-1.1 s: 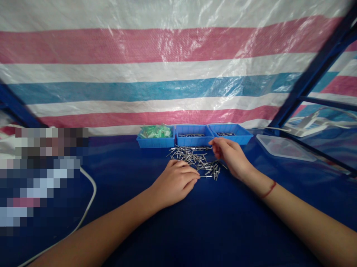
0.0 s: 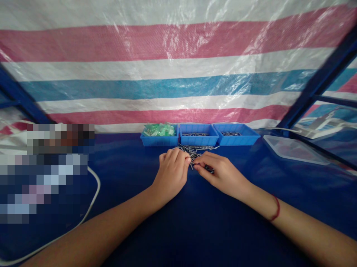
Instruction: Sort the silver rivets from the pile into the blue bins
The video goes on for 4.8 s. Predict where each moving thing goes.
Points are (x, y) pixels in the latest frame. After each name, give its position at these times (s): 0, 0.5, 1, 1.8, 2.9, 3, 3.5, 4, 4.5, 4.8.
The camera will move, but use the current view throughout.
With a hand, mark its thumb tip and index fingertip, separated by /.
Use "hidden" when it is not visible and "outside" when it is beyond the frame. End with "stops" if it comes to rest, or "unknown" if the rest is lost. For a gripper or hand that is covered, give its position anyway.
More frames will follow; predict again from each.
silver rivet: (191, 163) (195, 158) (194, 158) (239, 124) hidden hidden hidden hidden hidden hidden
silver rivet: hidden hidden hidden hidden hidden hidden (195, 158) (194, 159) (194, 158) (203, 140)
left hand: (187, 158)/(188, 163) (193, 161)/(194, 164) (190, 158)/(192, 160) (210, 185)/(215, 179) (195, 165)/(193, 166) (195, 164)/(193, 166) (193, 160)/(193, 161) (195, 162)/(196, 161) (193, 161)/(193, 159) (194, 160)/(193, 152)
right hand: (197, 167)/(192, 167) (195, 164)/(193, 168) (198, 160)/(197, 162) (237, 129)/(240, 127) (204, 158)/(201, 163) (204, 159)/(201, 164) (200, 159)/(197, 161) (198, 158)/(198, 159) (199, 158)/(198, 158) (207, 147)/(204, 150)

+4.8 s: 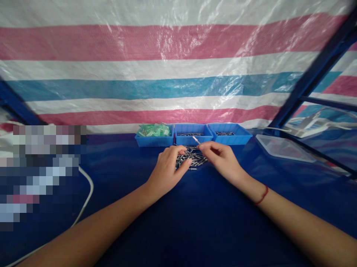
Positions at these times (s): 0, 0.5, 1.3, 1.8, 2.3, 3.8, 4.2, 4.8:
silver rivet: (196, 140) (224, 133) hidden hidden hidden hidden hidden hidden
silver rivet: hidden hidden (190, 164) (191, 160) (190, 160) (220, 134) hidden hidden
left hand: (188, 160)/(187, 151) (188, 168)/(190, 168) (188, 164)/(188, 165) (189, 161)/(190, 163) (187, 160)/(187, 161) (184, 170)/(189, 166) (188, 175)/(188, 172) (183, 162)/(188, 156)
right hand: (200, 146)/(198, 150) (231, 125)/(228, 135) (193, 164)/(196, 168) (191, 163)/(189, 166) (190, 165)/(188, 167) (223, 132)/(220, 135) (213, 139)/(209, 140) (199, 153)/(195, 154)

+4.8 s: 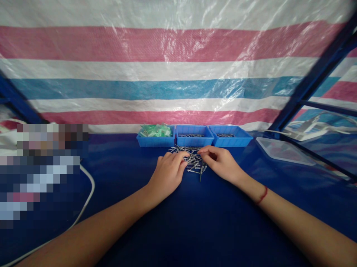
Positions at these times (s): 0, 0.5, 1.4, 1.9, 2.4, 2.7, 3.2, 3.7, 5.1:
silver rivet: hidden (190, 159) (193, 159) (191, 160) (222, 137) hidden hidden hidden hidden
silver rivet: hidden (203, 186) (203, 186) (203, 186) (203, 186) (199, 175) (192, 158) (192, 159) (222, 134)
left hand: (185, 163)/(189, 158) (186, 160)/(190, 156) (189, 163)/(190, 163) (192, 163)/(191, 158) (203, 184)/(208, 180) (205, 193)/(205, 190) (190, 164)/(194, 160) (190, 163)/(193, 162) (204, 184)/(202, 182)
right hand: (201, 155)/(197, 155) (192, 162)/(190, 162) (196, 160)/(196, 162) (194, 161)/(193, 163) (225, 135)/(226, 140) (221, 138)/(220, 141) (200, 155)/(199, 154) (195, 160)/(193, 161) (224, 134)/(221, 141)

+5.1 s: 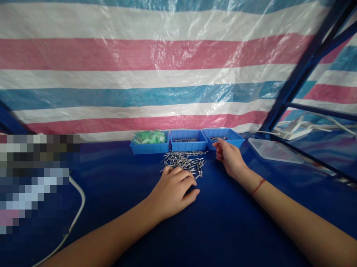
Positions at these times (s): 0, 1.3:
left hand: (199, 190)/(197, 189) (182, 166)/(184, 166)
right hand: (217, 138)/(214, 146) (188, 165)/(190, 174)

